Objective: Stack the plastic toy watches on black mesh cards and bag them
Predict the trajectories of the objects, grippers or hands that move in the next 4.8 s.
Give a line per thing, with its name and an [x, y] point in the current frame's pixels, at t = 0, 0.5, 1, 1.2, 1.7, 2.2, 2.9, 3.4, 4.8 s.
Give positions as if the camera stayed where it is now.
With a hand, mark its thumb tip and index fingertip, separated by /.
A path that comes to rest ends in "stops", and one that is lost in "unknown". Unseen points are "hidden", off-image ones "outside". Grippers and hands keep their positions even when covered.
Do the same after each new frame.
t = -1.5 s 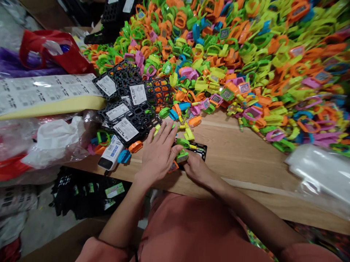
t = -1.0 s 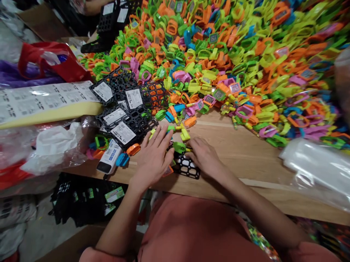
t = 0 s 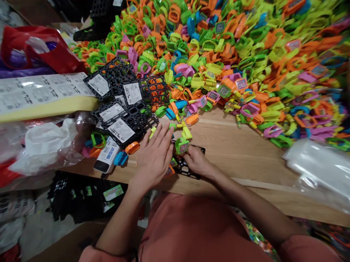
black mesh card: [184, 163] [181, 165] [180, 162] [179, 164] [177, 167] [179, 165] [177, 165] [180, 169] [180, 156]
green toy watch: hidden [173, 125] [178, 122] [177, 135] hidden hidden hidden hidden hidden
yellow toy watch: [186, 132] [186, 132] [186, 132] [186, 132] [186, 132] [198, 132] [177, 135] [178, 139] hidden
left hand: [172, 145]/[174, 129] [172, 143]/[173, 127] [166, 143]/[167, 124] [161, 144]/[166, 124] [175, 140]/[171, 123] [173, 141]/[172, 129] [167, 141]/[172, 122] [179, 143]/[179, 126] [174, 132]/[177, 125]
right hand: [183, 154]/[178, 156] [177, 144]/[173, 146] [186, 127]/[183, 127] [179, 144]/[174, 144] [175, 153]/[168, 155] [194, 127]/[189, 128] [178, 146]/[172, 147] [177, 149]/[171, 148] [211, 125]/[208, 113]

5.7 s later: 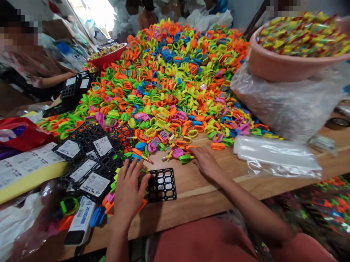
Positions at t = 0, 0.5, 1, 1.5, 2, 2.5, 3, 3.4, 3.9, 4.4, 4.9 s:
black mesh card: [158, 185] [159, 189] [155, 189] [159, 192] [157, 191] [160, 195] [161, 181] [160, 190] [159, 192] stops
green toy watch: [185, 158] [171, 169] [159, 191] [149, 205] [148, 206] [151, 208] hidden hidden hidden hidden hidden
pink toy watch: [178, 153] [178, 153] [178, 153] [172, 157] [165, 163] [166, 181] [163, 187] [160, 192] [156, 199] hidden hidden
orange toy watch: hidden hidden hidden hidden [186, 147] [186, 147] [186, 147] [186, 147] [164, 165] [158, 188] hidden
orange toy watch: hidden [193, 151] [193, 151] [193, 151] [193, 151] [193, 151] [193, 151] [193, 151] [193, 151] [193, 151] [198, 147]
left hand: [148, 174]/[144, 161] [146, 172]/[144, 159] [145, 173]/[145, 160] [156, 182]/[150, 166] [145, 180]/[145, 164] [149, 178]/[149, 163] [159, 180]/[154, 163] [156, 179]/[153, 165] [146, 179]/[149, 163] [154, 176]/[151, 162] [152, 178]/[152, 176]
right hand: [195, 158]/[188, 150] [176, 179]/[174, 181] [165, 197]/[158, 201] [166, 165]/[159, 167] [164, 170]/[161, 172] [165, 190]/[160, 194] [161, 198]/[154, 204] [182, 158]/[179, 154] [164, 181]/[163, 177] [164, 191]/[154, 192] [192, 158]/[191, 157]

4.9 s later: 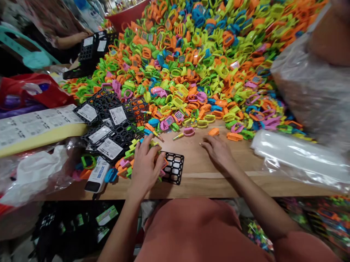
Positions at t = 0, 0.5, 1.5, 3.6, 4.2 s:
black mesh card: [170, 167] [168, 168] [168, 171] [166, 162] [166, 159]
orange toy watch: [214, 132] [172, 149] [164, 162] hidden hidden
pink toy watch: [189, 132] [189, 132] [176, 134] hidden hidden
orange toy watch: hidden hidden hidden [177, 138] [177, 157]
left hand: [163, 153]/[162, 151] [161, 154]/[162, 150] [163, 150]/[164, 141] [165, 145]/[165, 132] [163, 146]/[164, 132]
right hand: [203, 143]/[202, 141] [169, 157]/[167, 155] [181, 147]/[180, 143] [176, 145]/[176, 144] [171, 167]/[170, 167]

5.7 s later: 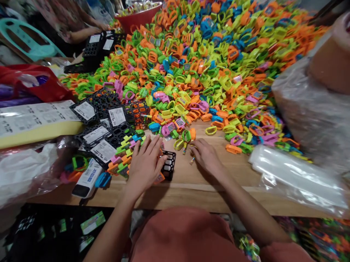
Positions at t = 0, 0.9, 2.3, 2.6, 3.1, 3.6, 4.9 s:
black mesh card: [166, 165] [163, 170] [164, 173] [167, 174] [168, 170] [168, 172] [170, 172]
orange toy watch: [160, 177] [159, 178] [159, 182] [160, 183] [158, 184] [159, 184] [157, 187]
green toy watch: [186, 135] [169, 160] [163, 171] hidden hidden hidden hidden
yellow toy watch: hidden [201, 145] [168, 161] hidden hidden hidden hidden
orange toy watch: [192, 134] [192, 134] [192, 134] [192, 134] [188, 136] [172, 151] hidden
yellow toy watch: [179, 144] [179, 144] [179, 144] [179, 144] [179, 144] [179, 144] [171, 146]
left hand: [166, 155]/[163, 138] [162, 155]/[163, 140] [164, 158]/[163, 143] [169, 153]/[166, 141] [168, 158]/[164, 159] [166, 158]/[163, 164] [170, 153]/[171, 156]
right hand: [191, 147]/[187, 146] [170, 171]/[165, 171] [170, 167]/[163, 168] [169, 166]/[163, 167] [189, 148]/[191, 141] [172, 162]/[168, 164] [175, 153]/[172, 153]

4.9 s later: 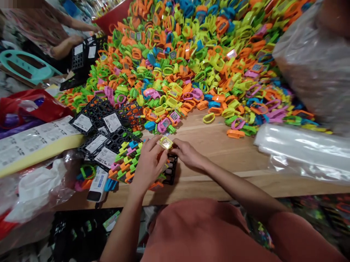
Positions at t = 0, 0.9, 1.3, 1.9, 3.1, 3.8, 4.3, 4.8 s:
black mesh card: [168, 169] [172, 166] [174, 165] [164, 164] [163, 165] [163, 167] [166, 164] [161, 165]
orange toy watch: [156, 185] [160, 181] [162, 180] hidden hidden hidden hidden hidden
pink toy watch: [174, 117] [174, 117] [174, 117] [174, 117] [166, 132] [171, 166] [164, 182] [153, 185]
green toy watch: hidden hidden hidden [185, 123] [212, 133] stops

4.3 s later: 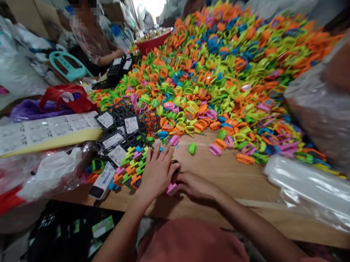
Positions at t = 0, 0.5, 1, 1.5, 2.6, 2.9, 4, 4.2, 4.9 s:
black mesh card: [174, 172] [171, 172] [171, 173] [170, 172] [169, 174] [172, 167] [170, 170] [170, 165] [170, 167]
pink toy watch: [173, 189] [168, 189] [167, 190] [168, 189] [168, 189] [168, 190] [166, 191] [165, 191] [162, 195]
yellow toy watch: hidden hidden hidden hidden [177, 170] [174, 181] [170, 182] [171, 182] [168, 186]
yellow toy watch: hidden hidden hidden hidden [186, 144] [186, 144] [176, 171] [174, 174] [172, 174]
left hand: [177, 162]/[174, 148] [170, 162]/[172, 148] [169, 161]/[170, 150] [170, 161]/[170, 150] [167, 161]/[173, 149] [176, 165]/[174, 151] [170, 163]/[171, 149] [174, 164]/[173, 151] [170, 168]/[174, 152]
right hand: [179, 183]/[172, 187] [185, 148]/[183, 147] [176, 150]/[174, 148] [186, 136]/[188, 133] [176, 181]/[172, 183] [178, 180]/[168, 180] [177, 178]/[171, 179] [176, 178]/[167, 179] [168, 145]/[165, 144]

